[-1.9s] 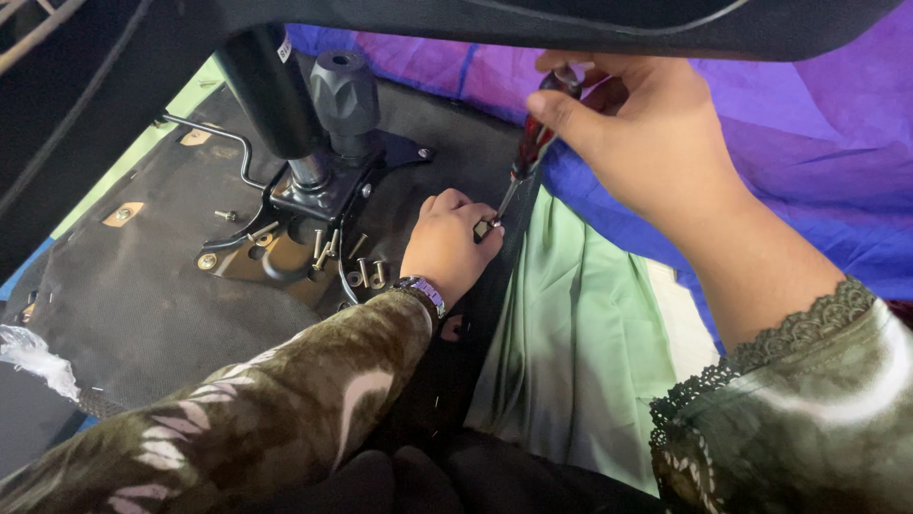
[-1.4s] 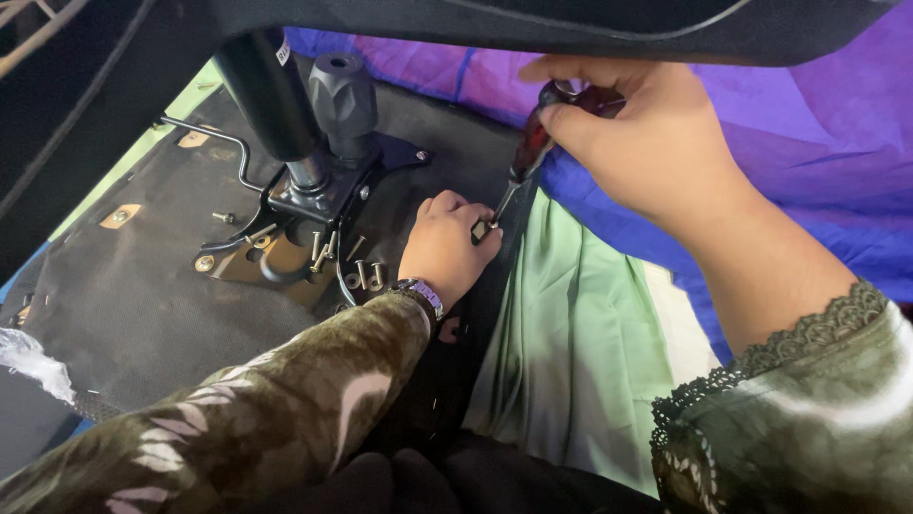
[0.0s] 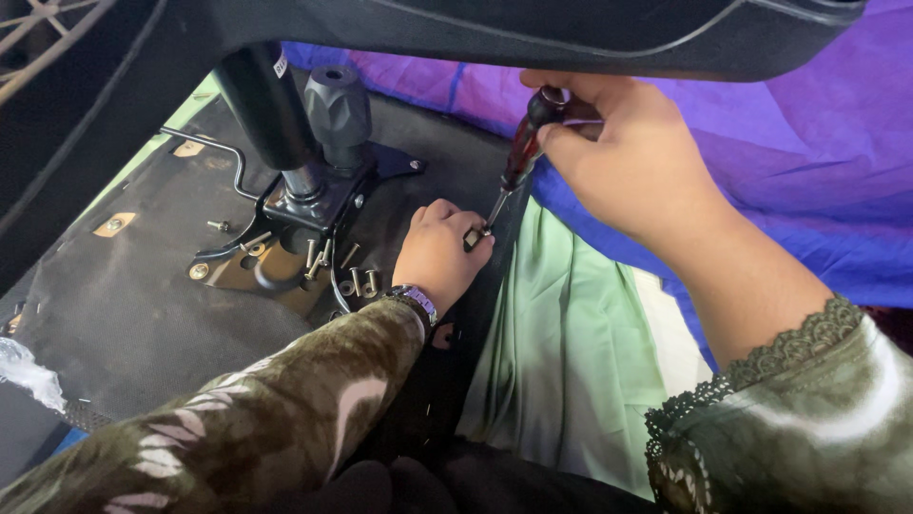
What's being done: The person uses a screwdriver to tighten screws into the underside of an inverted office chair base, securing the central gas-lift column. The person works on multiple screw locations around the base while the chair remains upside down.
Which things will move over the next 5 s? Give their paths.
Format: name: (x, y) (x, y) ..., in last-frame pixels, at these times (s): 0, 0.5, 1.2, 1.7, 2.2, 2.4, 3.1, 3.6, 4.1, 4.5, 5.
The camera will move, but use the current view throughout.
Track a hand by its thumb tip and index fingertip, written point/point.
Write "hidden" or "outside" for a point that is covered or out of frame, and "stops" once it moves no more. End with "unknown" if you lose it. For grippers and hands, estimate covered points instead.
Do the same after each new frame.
red and black screwdriver: (525, 148) (521, 154) (528, 153) (532, 153) (523, 157) (531, 154) (523, 153) (528, 160) (527, 159) (538, 155) (594, 205)
left hand: (489, 242)/(482, 226) (488, 242)/(483, 225) (490, 243)/(483, 227) (491, 243)/(480, 233) (491, 243)/(484, 229) (492, 242)/(480, 234) (491, 244)/(486, 226) (491, 246)/(485, 229) (489, 243)/(484, 225) (489, 235)/(481, 224) (431, 241)/(426, 223)
right hand: (538, 128)/(531, 76) (531, 128)/(535, 90) (547, 135)/(533, 79) (547, 129)/(538, 77) (531, 131)/(539, 91) (542, 121)/(536, 77) (540, 128)/(544, 90) (545, 130)/(542, 97) (540, 137)/(533, 91) (549, 146)/(554, 95) (611, 196)/(635, 166)

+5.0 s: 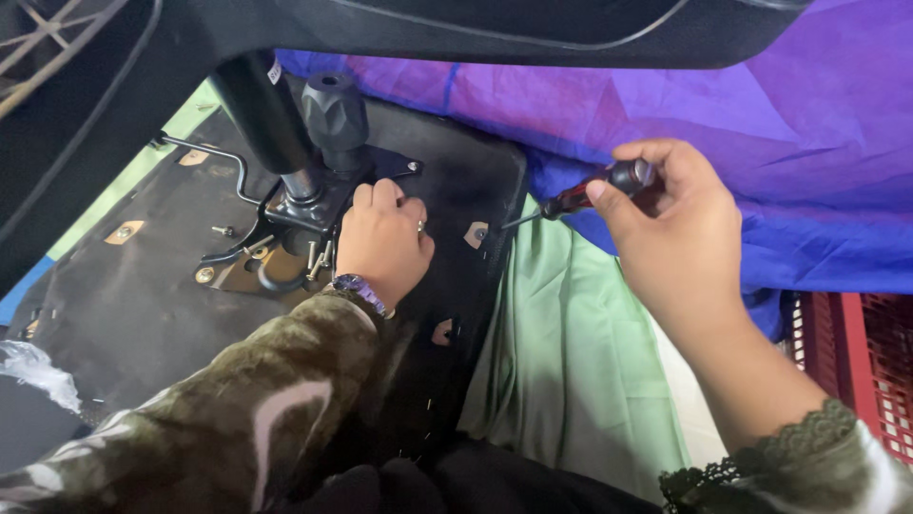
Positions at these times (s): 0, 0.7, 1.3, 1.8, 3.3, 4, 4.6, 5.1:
red and black screwdriver: (578, 197) (568, 205) (542, 202) (495, 219) (230, 265) (239, 259) (212, 285) (206, 276)
black star-shaped chair base: (203, 23) (203, 23) (203, 23) (213, 35) (343, 66) (270, 56) (230, 51) (156, 41)
small metal washer: (479, 233) (469, 230) (393, 255) (393, 255) hidden hidden hidden hidden
round-headed metal screw: (204, 274) (204, 274) (204, 274) (204, 274) (204, 274) (204, 274) (204, 274) (235, 332)
left hand: (422, 236)/(417, 218) (461, 234)/(465, 226) (367, 204)/(367, 195) (161, 135)/(176, 145) (231, 324)/(242, 308) (73, 232)/(132, 218) (77, 225)/(66, 191) (230, 340)/(234, 330)
right hand: (594, 188)/(618, 158) (569, 213)/(600, 190) (553, 199)/(569, 166) (510, 205)/(520, 165) (246, 272)/(253, 224) (258, 252)/(261, 204) (228, 275)/(221, 223) (217, 273)/(213, 213)

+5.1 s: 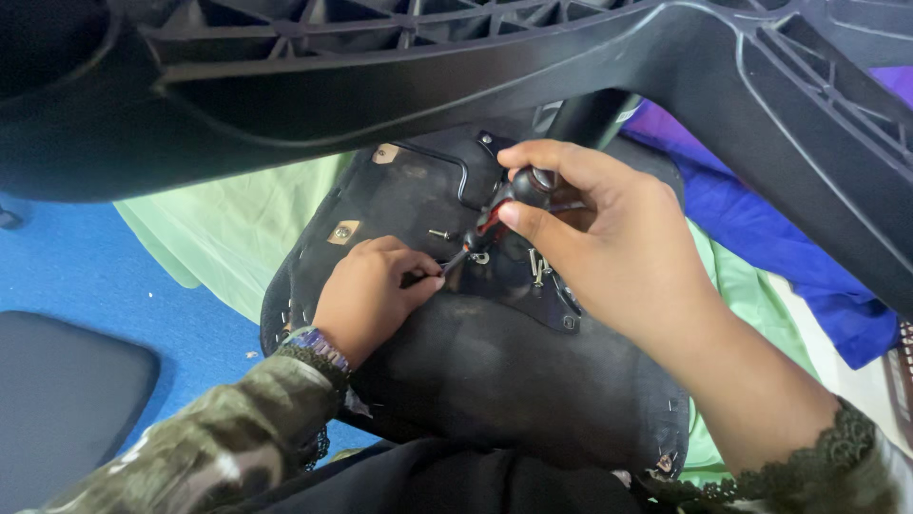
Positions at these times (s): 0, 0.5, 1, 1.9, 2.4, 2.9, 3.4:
red and black screwdriver: (491, 220) (479, 222) (483, 207) (472, 211) (462, 224) (463, 212) (473, 207)
right hand: (504, 218)/(506, 164) (481, 207)/(481, 151) (490, 184)/(483, 137) (490, 204)/(470, 152) (451, 213)/(447, 165) (466, 199)/(465, 155) (484, 193)/(480, 144)

